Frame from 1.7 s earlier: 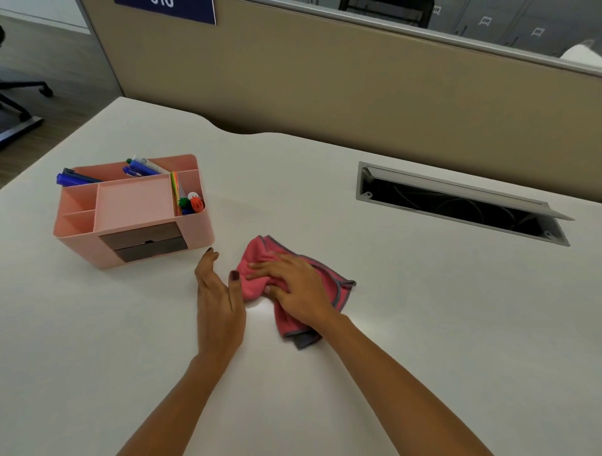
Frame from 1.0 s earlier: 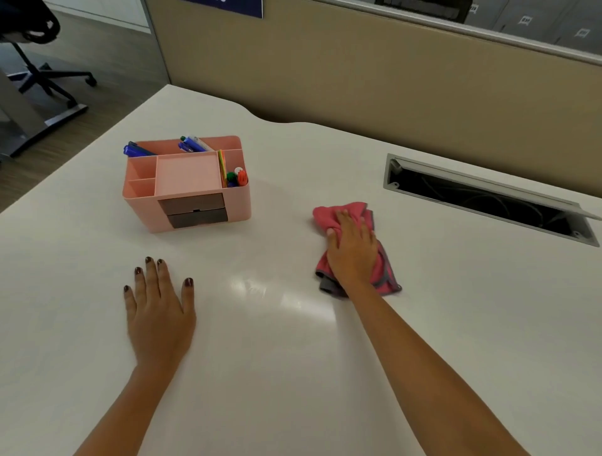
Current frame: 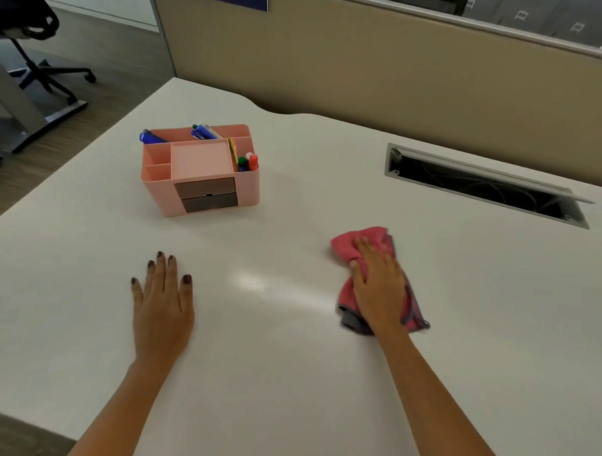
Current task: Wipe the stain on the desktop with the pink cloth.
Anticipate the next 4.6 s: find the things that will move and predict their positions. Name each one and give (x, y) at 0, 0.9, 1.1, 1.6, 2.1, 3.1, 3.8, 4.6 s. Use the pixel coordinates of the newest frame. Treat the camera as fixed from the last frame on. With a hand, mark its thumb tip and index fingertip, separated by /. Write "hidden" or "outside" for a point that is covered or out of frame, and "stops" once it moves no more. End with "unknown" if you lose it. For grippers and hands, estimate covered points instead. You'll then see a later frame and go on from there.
pink cloth with gray trim: (378, 280) (248, 323) (312, 317) (387, 331) (278, 270) (239, 343) (339, 317) (399, 282)
left hand: (183, 278)/(168, 259) (165, 289)/(159, 266) (167, 291)/(159, 267) (177, 292)/(160, 268) (178, 292)/(162, 268) (148, 288)/(154, 266) (162, 289)/(155, 268) (180, 290)/(158, 270)
right hand: (357, 262)/(360, 239) (224, 316)/(215, 286) (291, 305)/(287, 275) (371, 307)/(386, 284) (259, 254)/(267, 230) (241, 339)/(225, 358) (329, 293)/(338, 274) (389, 263)/(401, 244)

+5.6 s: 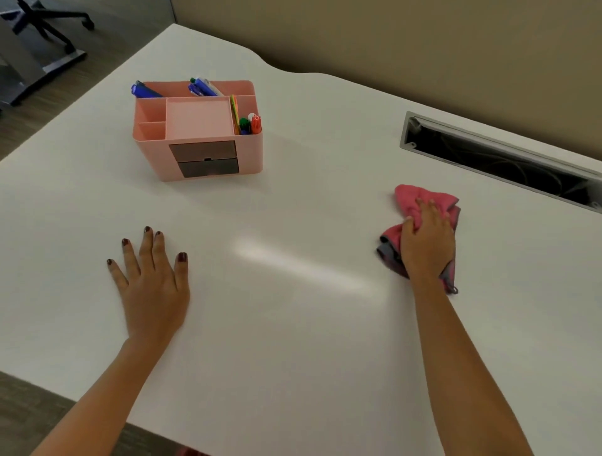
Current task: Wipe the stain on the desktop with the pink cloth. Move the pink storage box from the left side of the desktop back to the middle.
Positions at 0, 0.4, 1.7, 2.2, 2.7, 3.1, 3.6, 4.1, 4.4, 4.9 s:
pink cloth with gray trim: (423, 235) (394, 186) (257, 284) (377, 280) (375, 275) stops
pink storage box with pens: (199, 130) (199, 130) (199, 130) (199, 130) (199, 130) (199, 130) (199, 129) (238, 118) (307, 90) (364, 73)
left hand: (179, 257)/(156, 239) (180, 256)/(156, 237) (152, 254)/(152, 232) (161, 257)/(154, 234) (168, 239)/(147, 221) (161, 170)/(139, 165) (129, 137)/(144, 135) (183, 119)/(183, 119) (257, 78)/(258, 81) (325, 55)/(329, 60)
right hand: (414, 218)/(425, 201) (381, 172)/(393, 157) (254, 292)/(233, 306) (365, 279)/(348, 276) (318, 234)/(323, 211) (265, 169)/(276, 147) (232, 153)/(258, 122) (267, 142)/(293, 116) (329, 119)/(356, 100) (382, 99)/(406, 84)

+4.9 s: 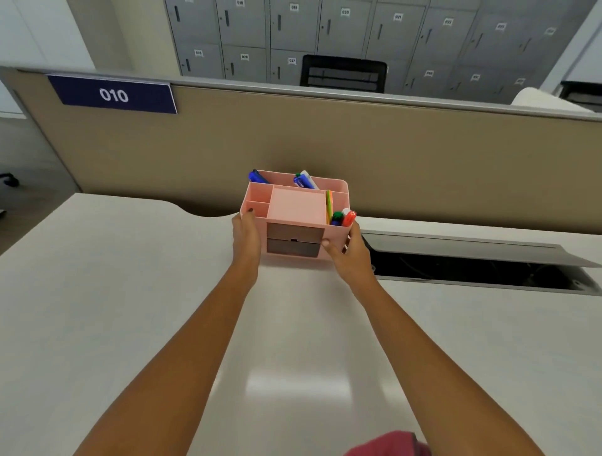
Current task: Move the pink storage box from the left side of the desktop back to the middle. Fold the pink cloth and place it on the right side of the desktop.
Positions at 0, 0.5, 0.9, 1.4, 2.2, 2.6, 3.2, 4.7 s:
pink cloth with gray trim: (388, 446) (388, 446) (388, 446) (388, 446) outside outside outside outside
left hand: (248, 208)/(255, 207) (256, 208)/(258, 209) (253, 231)/(227, 229) (302, 410)/(270, 388) outside outside outside outside
right hand: (323, 237)/(343, 215) (327, 234)/(346, 214) (336, 274)/(358, 253) (414, 420)/(416, 390) outside outside outside unknown

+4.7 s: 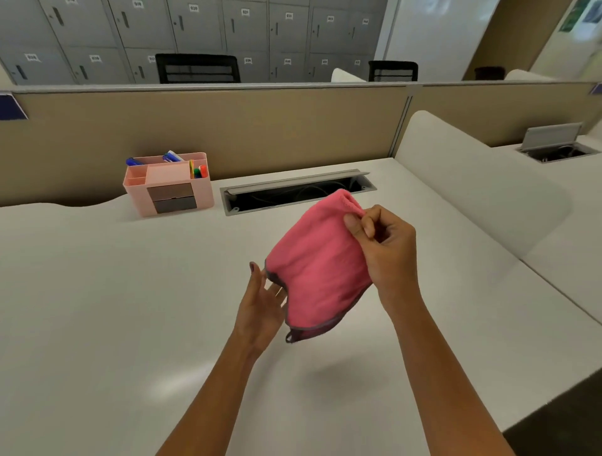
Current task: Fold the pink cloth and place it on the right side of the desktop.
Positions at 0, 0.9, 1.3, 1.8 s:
pink cloth with gray trim: (322, 265) (396, 229) (403, 215) (402, 214)
left hand: (257, 262)/(288, 259) (389, 219)/(384, 192) (397, 211)/(389, 180) (404, 208)/(386, 187)
right hand: (346, 218)/(364, 239) (425, 216)/(436, 183) (427, 206)/(434, 173) (435, 199)/(420, 184)

